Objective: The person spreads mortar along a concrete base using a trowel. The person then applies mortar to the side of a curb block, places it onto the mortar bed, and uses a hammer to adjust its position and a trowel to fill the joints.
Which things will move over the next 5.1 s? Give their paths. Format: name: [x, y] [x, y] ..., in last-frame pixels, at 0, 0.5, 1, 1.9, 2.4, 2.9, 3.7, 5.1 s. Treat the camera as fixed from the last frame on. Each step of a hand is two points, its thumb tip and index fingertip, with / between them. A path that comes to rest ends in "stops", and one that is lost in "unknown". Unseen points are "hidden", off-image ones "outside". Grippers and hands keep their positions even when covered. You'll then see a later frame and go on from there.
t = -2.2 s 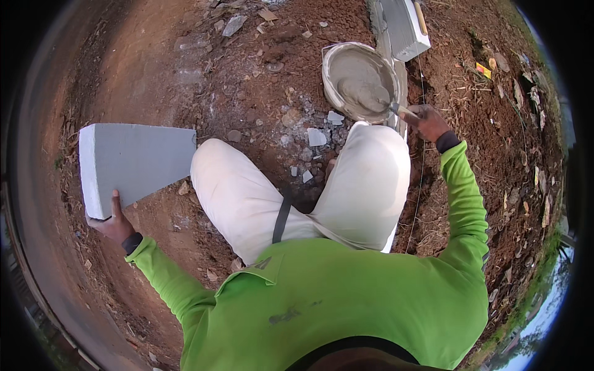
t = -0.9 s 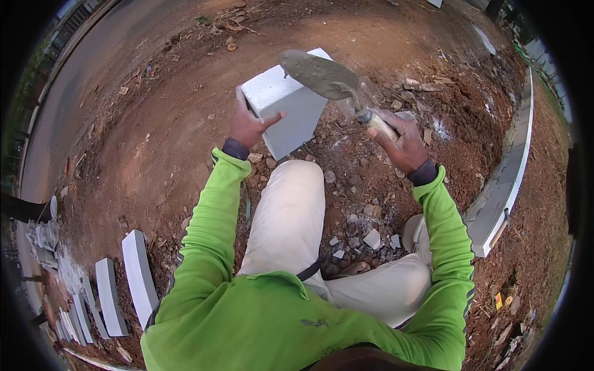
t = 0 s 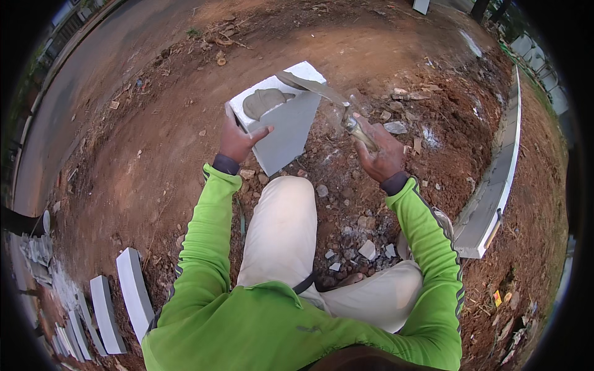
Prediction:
white concrete curb block: [281, 119] [278, 117] [277, 116] [275, 113] [276, 109] [273, 119] [296, 112] [463, 365]
wooden-handled trowel: [342, 108] [354, 126] [352, 134] [362, 119] [275, 157] [308, 127] [422, 273] [417, 277]
left hand: [274, 127]/[248, 99] [272, 125]/[245, 98] [270, 124]/[244, 98] [267, 123]/[241, 99] [258, 123]/[241, 104] [267, 124]/[242, 101] [289, 124]/[267, 99] [423, 21]/[414, 10]
right hand: [358, 143]/[358, 115] [370, 153]/[368, 127] [368, 162]/[366, 134] [374, 138]/[362, 145] [292, 167]/[283, 184] [319, 143]/[319, 140] [442, 266]/[450, 264] unknown

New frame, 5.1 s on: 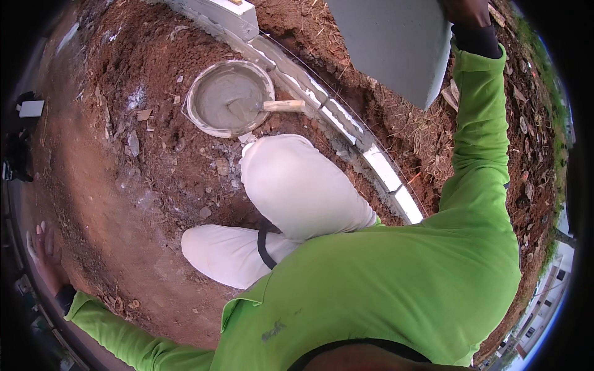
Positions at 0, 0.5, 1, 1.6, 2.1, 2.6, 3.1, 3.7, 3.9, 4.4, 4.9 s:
white concrete curb block: [394, 42] [343, 56] [318, 62] [307, 66] [318, 75] [321, 83] [305, 68] [306, 66] [305, 62] [296, 64] [297, 66]
left hand: [34, 236]/[31, 230] [114, 273]/[110, 269] [144, 299]/[145, 295] [159, 311]/[160, 308] [154, 285]/[156, 283] [146, 259]/[148, 256] [152, 228]/[153, 225] [177, 221]/[173, 219] [177, 216]/[172, 214] [176, 221]/[172, 219] [180, 205]/[177, 202]

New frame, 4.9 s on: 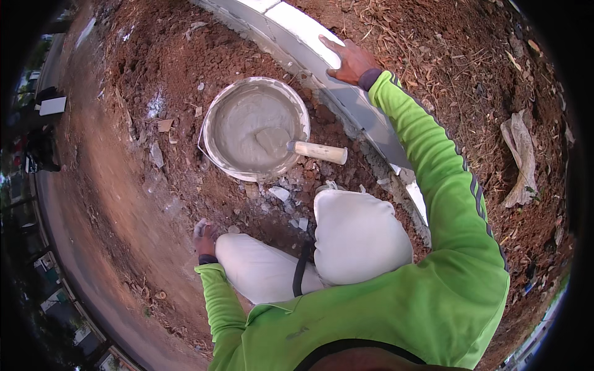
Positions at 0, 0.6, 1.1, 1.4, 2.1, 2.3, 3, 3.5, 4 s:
white concrete curb block: [339, 82] [336, 76] [337, 73] [337, 73] [337, 73] [352, 78] [331, 64] [343, 84] [351, 87]
claw hammer with wooden handle: outside outside outside outside [350, 2] [410, 78] outside [331, 18] [432, 158]
left hand: [207, 224]/[204, 219] [203, 228]/[200, 224] [203, 241]/[200, 237] [200, 256]/[198, 253] [248, 110]/[244, 99] [343, 58]/[334, 62] [346, 69]/[322, 68] [351, 69]/[338, 67] [346, 60]/[339, 59]
right hand: [330, 71]/[323, 38] [335, 60]/[337, 41] [299, 22]/[301, 9] outside [361, 49]/[359, 38] [413, 118]/[413, 108] [341, 18]/[342, 17] [343, 37]/[349, 38] [428, 175]/[431, 175]

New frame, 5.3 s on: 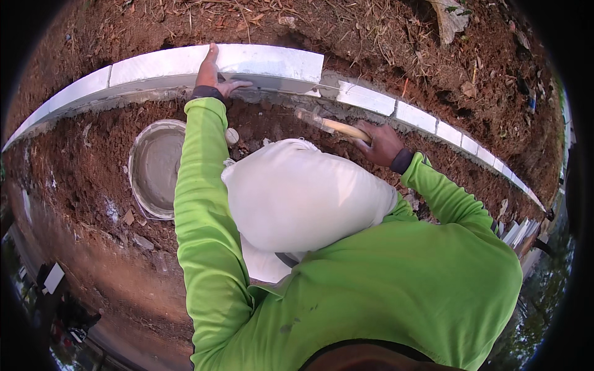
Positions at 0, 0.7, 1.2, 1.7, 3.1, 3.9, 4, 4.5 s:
white concrete curb block: [221, 68] [221, 68] [219, 69] [218, 70] [262, 56] [235, 57] [220, 54] [216, 58]
claw hammer with wooden handle: [336, 127] [320, 116] [356, 118] [340, 113] [361, 96] [326, 69] [302, 56] [143, 57]
left hand: [213, 43]/[220, 50] [215, 49]/[222, 53] [217, 50]/[219, 58] [217, 49]/[218, 58] [222, 49]/[221, 62] [224, 47]/[221, 69] [224, 48]/[221, 68] [224, 53]/[219, 73]
right hand: [352, 139]/[356, 129] [340, 128]/[343, 119] [348, 116]/[344, 126] [336, 107]/[333, 118] [376, 123]/[378, 127] [339, 88]/[345, 84] [320, 77]/[326, 75] [160, 54]/[166, 43]

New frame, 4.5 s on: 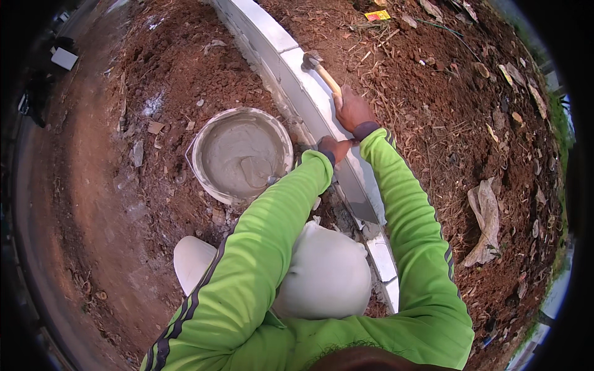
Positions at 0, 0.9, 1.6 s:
claw hammer with wooden handle: [327, 78] [330, 79] [354, 112]
right hand: [336, 93]/[344, 92] [337, 94]/[346, 95] [356, 140]/[356, 139]

